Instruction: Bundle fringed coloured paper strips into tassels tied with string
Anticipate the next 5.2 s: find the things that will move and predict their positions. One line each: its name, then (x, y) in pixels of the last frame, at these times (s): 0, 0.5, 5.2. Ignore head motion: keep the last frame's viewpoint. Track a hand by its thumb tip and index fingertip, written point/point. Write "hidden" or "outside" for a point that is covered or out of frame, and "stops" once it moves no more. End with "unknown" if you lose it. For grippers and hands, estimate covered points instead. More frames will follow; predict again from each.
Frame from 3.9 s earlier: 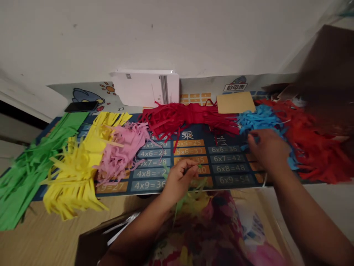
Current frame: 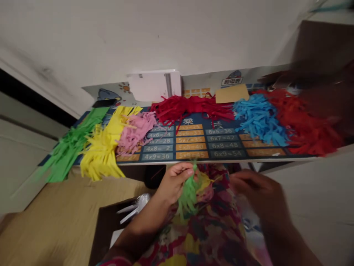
green paper tassel: (189, 192) (185, 245) (243, 197)
white string: (243, 156) (200, 208) hidden
left hand: (195, 171)/(193, 169) (194, 228)/(190, 215) (195, 190)/(196, 180)

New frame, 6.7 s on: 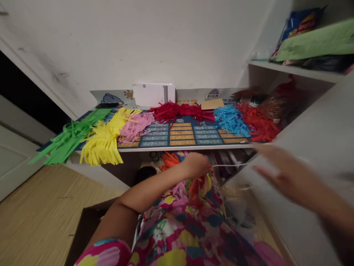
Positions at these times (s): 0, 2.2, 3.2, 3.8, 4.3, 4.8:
white string: (227, 165) (218, 191) (214, 194) (212, 194) (211, 193) (212, 191)
multicoloured tassel bundle: (191, 181) (200, 171) (185, 187) (187, 188) (187, 185) (185, 185)

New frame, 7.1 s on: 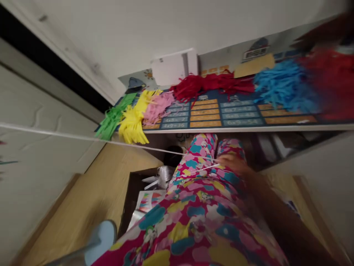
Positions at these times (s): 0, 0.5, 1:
white string: (149, 149) (213, 169) (276, 163)
multicoloured tassel bundle: hidden (161, 165) (225, 157)

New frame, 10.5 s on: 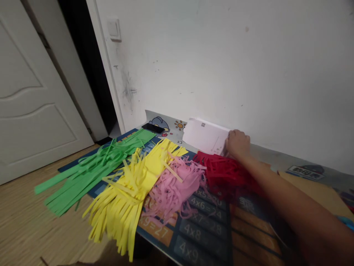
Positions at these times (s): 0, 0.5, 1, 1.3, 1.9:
right hand: (228, 138)/(230, 135) (227, 136)/(226, 137) outside unknown

